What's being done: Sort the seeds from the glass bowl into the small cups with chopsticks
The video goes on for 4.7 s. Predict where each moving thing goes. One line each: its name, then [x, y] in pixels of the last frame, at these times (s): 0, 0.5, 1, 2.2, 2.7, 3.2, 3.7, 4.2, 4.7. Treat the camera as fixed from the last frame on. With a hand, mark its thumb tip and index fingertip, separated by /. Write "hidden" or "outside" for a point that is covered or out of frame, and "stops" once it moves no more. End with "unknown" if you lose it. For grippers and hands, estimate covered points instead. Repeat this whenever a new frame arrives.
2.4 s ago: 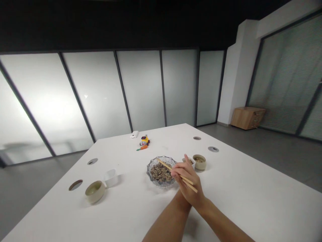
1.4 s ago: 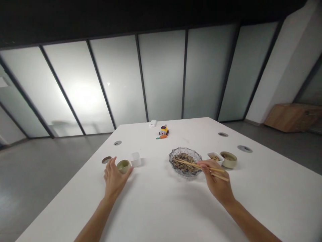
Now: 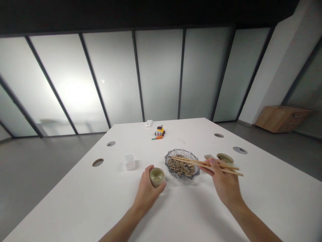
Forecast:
pair of wooden chopsticks: [205, 165] [198, 172] [199, 170] [194, 173] [197, 171] [203, 167] [203, 170] [204, 169] [200, 170]
right hand: [210, 158]/[205, 163] [202, 162]/[199, 168] [198, 167]/[195, 170] [200, 164]/[196, 170] [206, 161]/[199, 167] [202, 164]/[199, 167] [202, 165]/[196, 168] [203, 164]/[198, 167] [196, 168]/[193, 170]

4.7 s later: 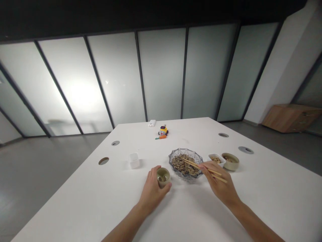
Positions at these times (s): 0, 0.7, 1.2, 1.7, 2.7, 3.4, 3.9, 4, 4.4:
pair of wooden chopsticks: [204, 169] [205, 168] [202, 173] [207, 168] [208, 162] [215, 166] [207, 169] [207, 169] [212, 167]
right hand: [201, 167]/[197, 169] [204, 166]/[200, 167] [207, 165]/[201, 171] [204, 166]/[201, 166] [215, 155]/[214, 160] [213, 157]/[210, 163] [205, 164]/[202, 168] [205, 163]/[202, 168] [211, 160]/[206, 165]

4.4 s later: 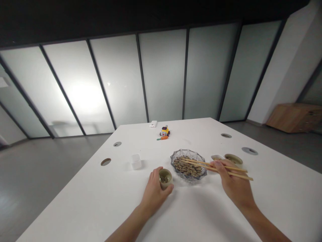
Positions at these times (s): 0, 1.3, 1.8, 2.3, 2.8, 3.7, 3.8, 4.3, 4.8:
pair of wooden chopsticks: [216, 168] [211, 168] [214, 165] [209, 169] [206, 171] [207, 170] [205, 173] stops
right hand: [215, 160]/[209, 165] [208, 163]/[205, 166] [216, 157]/[211, 163] [215, 159]/[209, 166] [204, 168]/[200, 171] [213, 162]/[206, 167] [211, 164]/[203, 169] [205, 169]/[200, 172] [204, 169]/[200, 172]

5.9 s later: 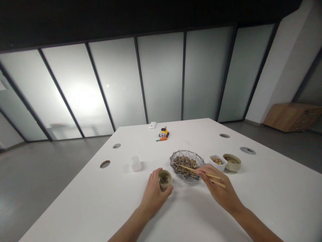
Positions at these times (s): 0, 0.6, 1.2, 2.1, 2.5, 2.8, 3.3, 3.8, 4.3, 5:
pair of wooden chopsticks: [200, 173] [205, 172] [207, 171] [205, 173] [204, 174] [205, 172] [203, 173] [202, 174] [204, 172] [206, 165]
left hand: [169, 187]/[163, 170] [169, 188]/[163, 170] [169, 188]/[163, 170] [168, 191]/[164, 169] [169, 192]/[165, 170] [170, 194]/[166, 171] [170, 193]/[166, 171] stops
right hand: [199, 171]/[196, 174] [205, 167]/[200, 170] [206, 166]/[202, 169] [204, 169]/[200, 172] [202, 169]/[199, 173] [204, 169]/[200, 172] [201, 170]/[198, 173] [200, 170]/[197, 173] [203, 168]/[199, 170] [213, 158]/[212, 161]

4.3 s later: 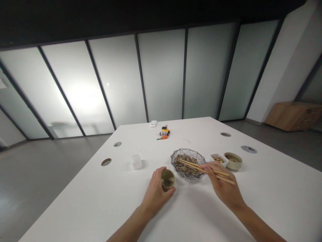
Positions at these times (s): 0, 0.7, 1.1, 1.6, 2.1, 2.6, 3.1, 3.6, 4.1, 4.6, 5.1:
pair of wooden chopsticks: [205, 170] [207, 163] [205, 164] [212, 166] [201, 173] [205, 171] [206, 168] [205, 169] [208, 169] [202, 171] [201, 174]
right hand: [205, 166]/[200, 169] [214, 156]/[213, 160] [214, 157]/[213, 160] [214, 158]/[208, 164] [200, 171]/[197, 173] [204, 168]/[200, 170] [215, 160]/[211, 165] [214, 160]/[208, 166] [206, 165]/[203, 168] [199, 169]/[197, 171] [198, 171]/[195, 174]

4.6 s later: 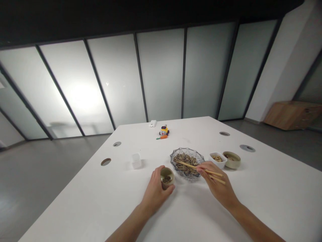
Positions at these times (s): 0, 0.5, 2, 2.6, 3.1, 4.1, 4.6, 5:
pair of wooden chopsticks: [200, 170] [200, 172] [204, 169] [206, 167] [205, 163] [204, 171] [207, 168] [203, 172]
right hand: [198, 168]/[196, 170] [197, 170]/[194, 173] [201, 167]/[198, 169] [204, 164]/[201, 166] [213, 155]/[212, 160] [200, 169]/[197, 173] [203, 166]/[200, 168] [198, 170]/[195, 172]

